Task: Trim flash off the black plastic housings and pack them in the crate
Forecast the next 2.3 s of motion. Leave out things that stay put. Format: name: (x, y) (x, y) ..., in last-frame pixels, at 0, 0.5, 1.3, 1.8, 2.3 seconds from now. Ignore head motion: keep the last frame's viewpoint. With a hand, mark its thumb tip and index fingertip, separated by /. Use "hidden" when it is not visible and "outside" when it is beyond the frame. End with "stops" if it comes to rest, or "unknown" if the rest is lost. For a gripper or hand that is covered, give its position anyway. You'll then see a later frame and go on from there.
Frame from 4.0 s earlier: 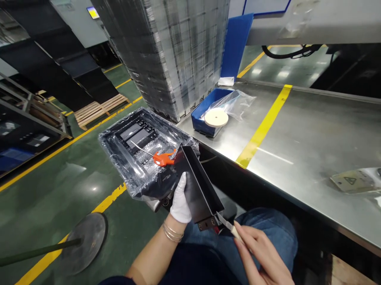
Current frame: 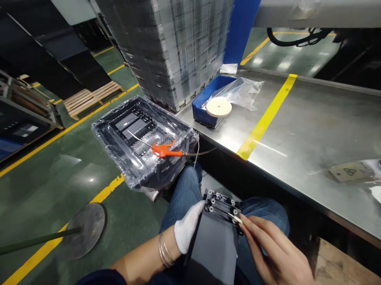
black plastic housing: hidden (216, 242) (209, 212) (213, 217) (214, 206)
trimming knife with pale handle: (238, 220) (240, 230) (242, 204) (232, 202) (247, 200)
right hand: (252, 233)/(241, 222) (256, 243)/(243, 230) (250, 214)/(241, 204) (239, 212)/(230, 200) (253, 211)/(244, 199)

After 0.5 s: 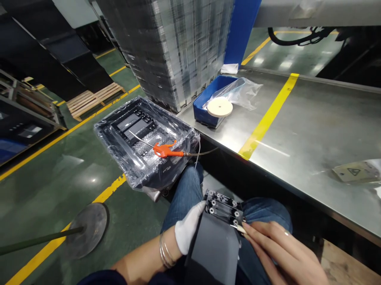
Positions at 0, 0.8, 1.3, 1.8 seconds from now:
black plastic housing: (217, 241) (210, 212) (214, 216) (214, 205)
trimming knife with pale handle: (241, 230) (242, 204) (233, 202) (248, 199)
left hand: (211, 202)/(224, 219) (189, 182)/(209, 182) (192, 187)/(211, 189) (203, 204)/(211, 188)
right hand: (256, 242)/(243, 229) (251, 213)/(241, 203) (240, 211)/(231, 200) (254, 210)/(245, 198)

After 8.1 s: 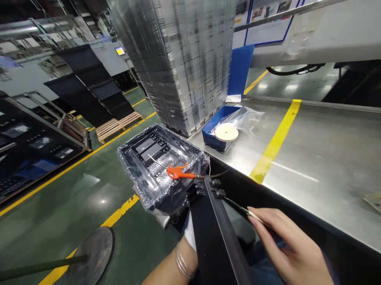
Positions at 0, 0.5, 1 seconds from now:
trimming knife with pale handle: (250, 213) (241, 208) (250, 258)
right hand: (255, 222)/(249, 218) (250, 214)/(244, 215) (259, 280)/(245, 253)

